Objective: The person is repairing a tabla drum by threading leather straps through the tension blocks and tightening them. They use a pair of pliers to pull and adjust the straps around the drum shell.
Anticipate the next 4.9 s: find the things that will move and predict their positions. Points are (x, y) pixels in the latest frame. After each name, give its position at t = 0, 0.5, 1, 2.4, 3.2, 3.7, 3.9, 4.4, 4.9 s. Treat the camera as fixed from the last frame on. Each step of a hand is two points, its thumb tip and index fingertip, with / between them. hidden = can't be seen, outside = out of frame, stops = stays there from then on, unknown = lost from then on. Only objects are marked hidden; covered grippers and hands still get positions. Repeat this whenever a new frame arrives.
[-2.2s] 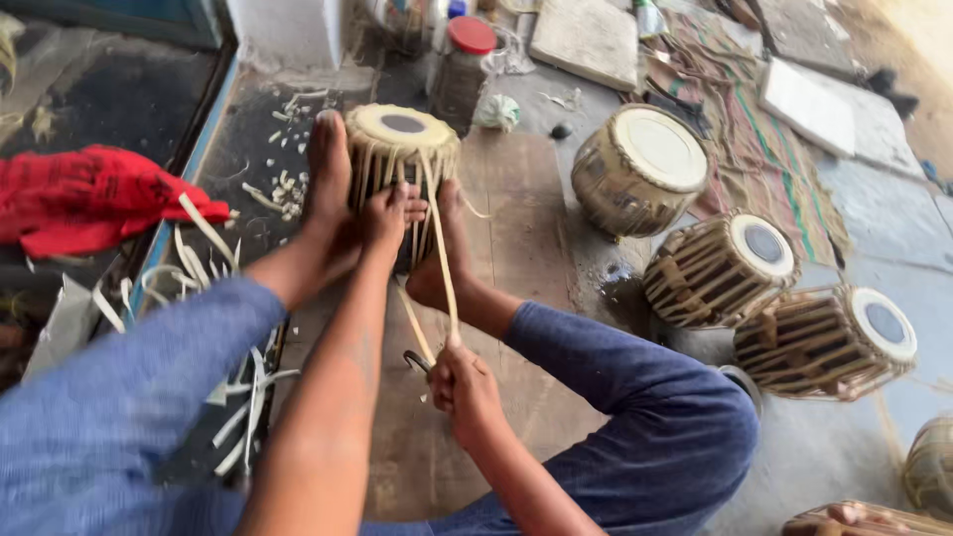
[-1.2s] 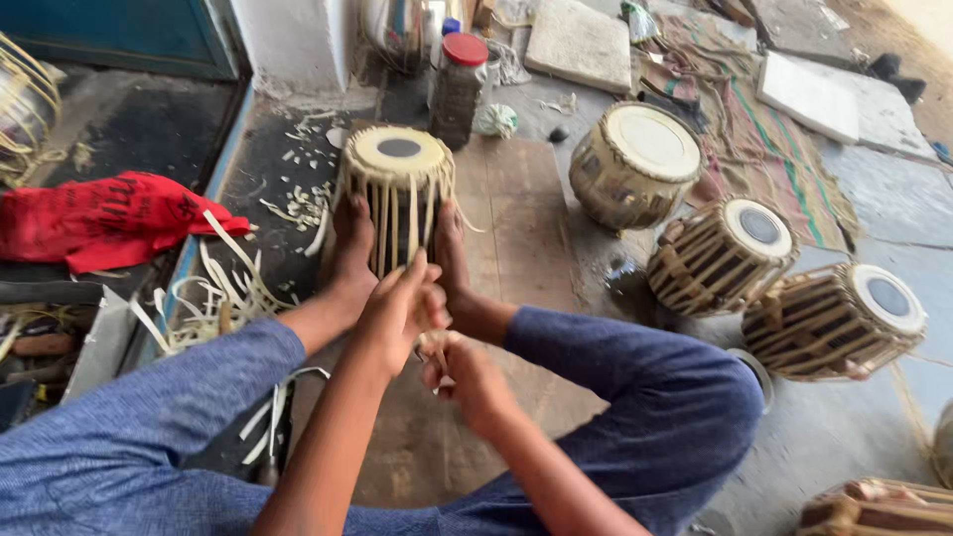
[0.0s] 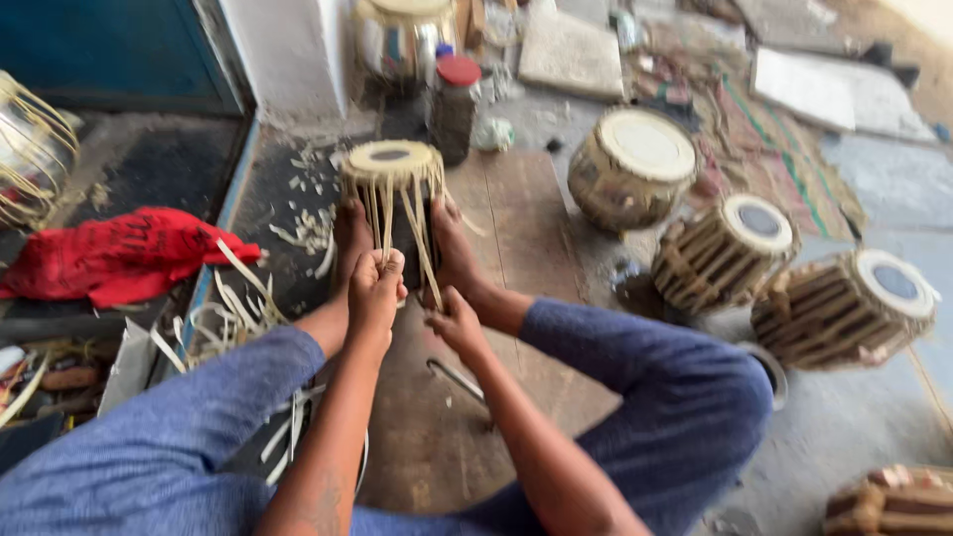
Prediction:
small black tabla drum with leather lacing: (393, 205) (400, 194) (383, 186) (409, 184) (416, 192) (410, 202) (412, 192) (404, 192) (426, 215)
long cream leather lacing strap: (423, 261) (410, 247) (432, 253) (413, 266) (407, 253) (449, 268) (459, 237) (473, 268) (482, 284)
left hand: (411, 271)/(409, 274) (418, 290)/(419, 292) (415, 233)/(411, 246) (417, 316)/(425, 319) (401, 301)/(412, 317) (392, 257)/(408, 278) (393, 247)/(409, 269) (409, 183)/(423, 201) (430, 194)/(422, 198)
right hand: (427, 321)/(437, 314) (425, 282)/(418, 274) (433, 338)/(440, 329) (420, 237)/(434, 232) (430, 270)/(423, 283) (446, 324)/(443, 293) (436, 280)/(426, 284) (459, 348)/(458, 369) (466, 332)/(465, 365)

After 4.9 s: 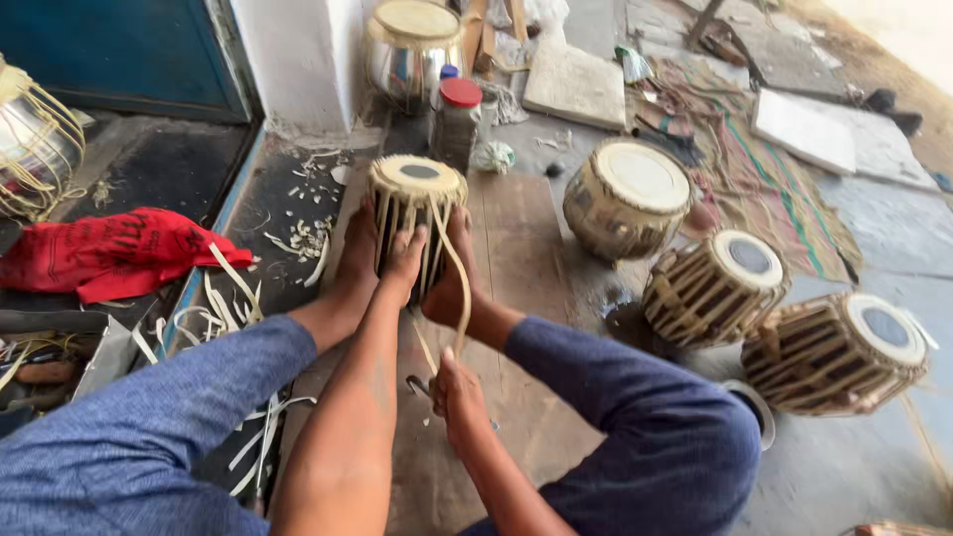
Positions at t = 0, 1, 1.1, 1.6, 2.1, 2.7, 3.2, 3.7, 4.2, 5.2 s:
small black tabla drum with leather lacing: (414, 220) (396, 222) (398, 224) (400, 210) (395, 204) (389, 218) (385, 211) (381, 215) (379, 211) (385, 198)
long cream leather lacing strap: (465, 290) (405, 289) (411, 291) (422, 236) (397, 235) (382, 269) (374, 269) (370, 253) (399, 278) (414, 276)
left hand: (418, 200)/(411, 204) (403, 233)/(403, 236) (398, 232)/(400, 235) (397, 235)/(400, 237) (381, 290)/(375, 290) (384, 285)/(394, 290) (373, 303)/(384, 313) (355, 278)/(377, 292) (377, 212)/(396, 233) (395, 216)/(393, 240)
right hand: (446, 338)/(444, 371) (409, 244)/(418, 241) (408, 236)/(418, 234) (405, 253)/(413, 247) (400, 268)/(400, 282) (411, 339)/(399, 320) (384, 236)/(391, 237) (401, 314)/(396, 294) (408, 322)/(409, 352) (429, 351)/(425, 381)

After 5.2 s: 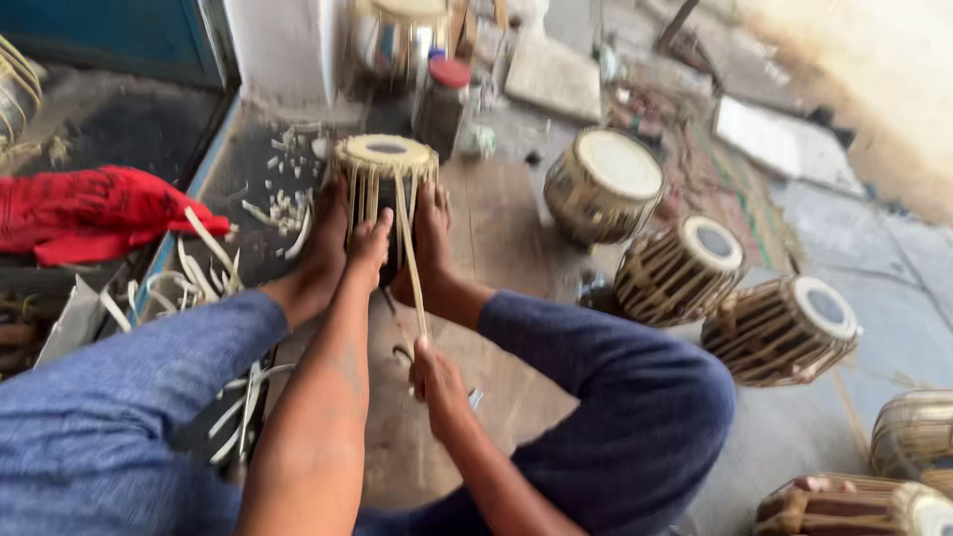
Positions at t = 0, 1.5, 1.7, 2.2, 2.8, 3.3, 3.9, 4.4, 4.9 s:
small black tabla drum with leather lacing: (384, 199) (381, 220) (399, 237) (386, 219) (394, 199) (394, 203) (399, 199) (393, 202) (381, 188)
long cream leather lacing strap: (414, 275) (389, 245) (402, 283) (411, 254) (396, 255) (386, 264) (396, 247) (433, 234) (434, 260)
left hand: (394, 217)/(389, 240) (400, 272)/(397, 280) (410, 329)/(405, 330) (396, 266)/(383, 279) (421, 242)/(382, 195) (389, 215)/(368, 177) (391, 281)/(377, 291) (377, 275)/(379, 295) (408, 215)/(415, 228)
right hand: (426, 349)/(421, 379) (403, 315)/(417, 311) (400, 288)/(401, 289) (408, 307)/(415, 302) (404, 390)/(402, 378) (406, 231)/(417, 231) (428, 289)/(429, 266) (407, 277)/(403, 298) (445, 336)/(441, 365)

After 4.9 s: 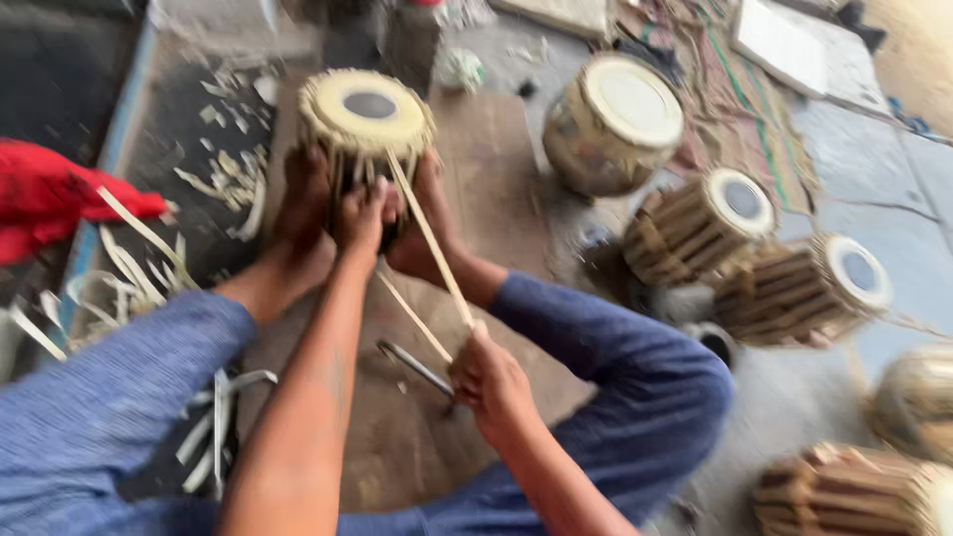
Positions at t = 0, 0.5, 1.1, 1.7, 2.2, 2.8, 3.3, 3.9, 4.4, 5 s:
small black tabla drum with leather lacing: (365, 155) (385, 172) (393, 199) (383, 209) (389, 220) (389, 151) (380, 158) (393, 211) (366, 176) (368, 177)
long cream leather lacing strap: (438, 253) (399, 292) (426, 333) (377, 318) (388, 310) (429, 211) (442, 358) (390, 320) (372, 324) (353, 275)
left hand: (401, 190)/(411, 203) (404, 199)/(416, 210) (402, 216)/(392, 227) (384, 290)/(329, 202) (389, 279)/(349, 190) (386, 166)/(370, 137) (412, 192)/(350, 99) (356, 175)/(392, 161) (382, 160)/(355, 91) (317, 125)/(318, 111)
right hand: (455, 347)/(452, 382) (373, 478)/(377, 442) (437, 394)/(440, 437) (412, 217)/(426, 204) (427, 173)/(420, 165) (444, 85)/(396, 92) (400, 138)/(423, 95) (448, 326)/(441, 298) (408, 379)/(402, 372) (410, 328)/(402, 328)

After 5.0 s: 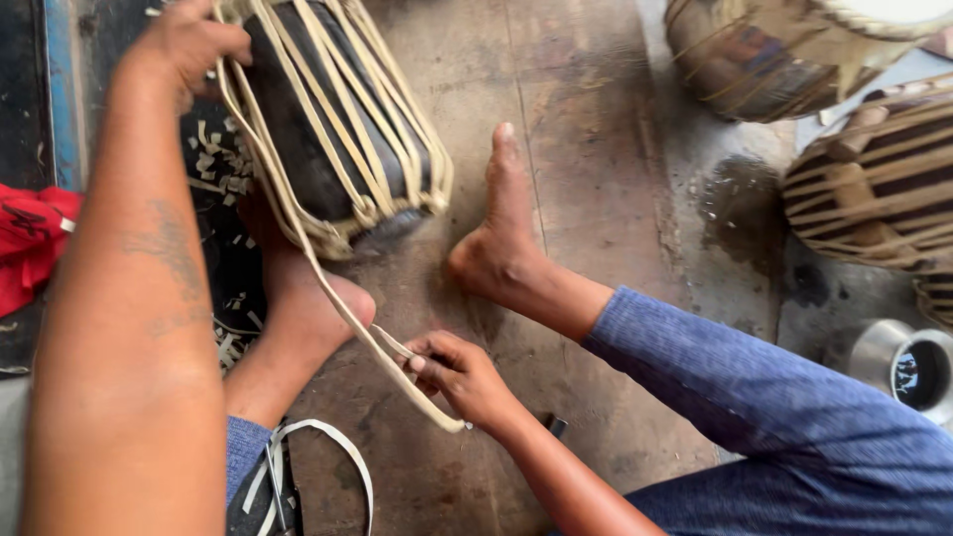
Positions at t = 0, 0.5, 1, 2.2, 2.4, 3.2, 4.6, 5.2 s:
small black tabla drum with leather lacing: (335, 119) (382, 155) (371, 209) stops
long cream leather lacing strap: (328, 290) (371, 302) (490, 314) (307, 305) (460, 292) (346, 306) (425, 272) (431, 293)
metal hammer with hooked handle: (552, 427) (552, 427) (552, 427) (552, 427) (515, 401) (487, 445) (427, 361) (418, 251)
left hand: (240, 47)/(240, 18) (308, 78)/(298, 52) (467, 313)/(469, 313) (394, 326)/(412, 328) (415, 331)/(433, 317) (440, 343)/(449, 341) (370, 316)/(379, 318) (409, 337)/(410, 333)
right hand: (413, 356)/(403, 352) (430, 335)/(417, 314) (458, 350)/(452, 340) (558, 387)/(572, 381) (543, 415)/(540, 393) (525, 379)/(458, 420) (390, 240)/(401, 237) (378, 148)/(397, 137)

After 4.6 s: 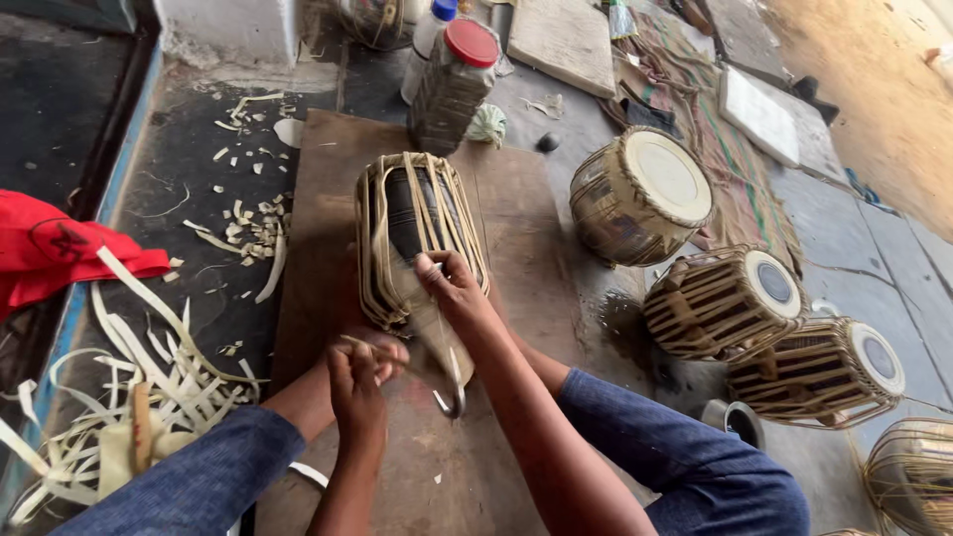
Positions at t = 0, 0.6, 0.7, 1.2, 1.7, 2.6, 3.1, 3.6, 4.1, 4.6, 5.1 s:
small black tabla drum with leather lacing: (417, 241) (417, 241) (417, 241) (417, 241) (417, 241) (424, 230) (428, 229) (430, 225) (432, 234) stops
long cream leather lacing strap: (414, 313) (416, 331) (412, 330) (367, 323) (417, 315) (448, 305) (460, 298) (435, 305) (437, 313) (453, 327) (453, 320)
metal hammer with hooked handle: (448, 350) (456, 268) (446, 279) (440, 225) (456, 267) (453, 256) (457, 266) (456, 266) (461, 277) stops
left hand: (361, 346)/(366, 351) (392, 368)/(391, 367) (401, 368)/(400, 364) (410, 383)/(414, 372) (410, 356)/(410, 351) (434, 314)/(433, 319) (432, 314)/(430, 320) (440, 321)/(438, 320) (439, 314)/(423, 308) (438, 307)/(432, 289) (426, 333)/(439, 291)
right hand: (429, 262)/(426, 267) (439, 200)/(442, 199) (437, 203)/(442, 202) (420, 188)/(428, 192) (453, 212)/(455, 211) (475, 226)/(477, 221) (479, 234)/(480, 229) (487, 240)/(487, 235) stops

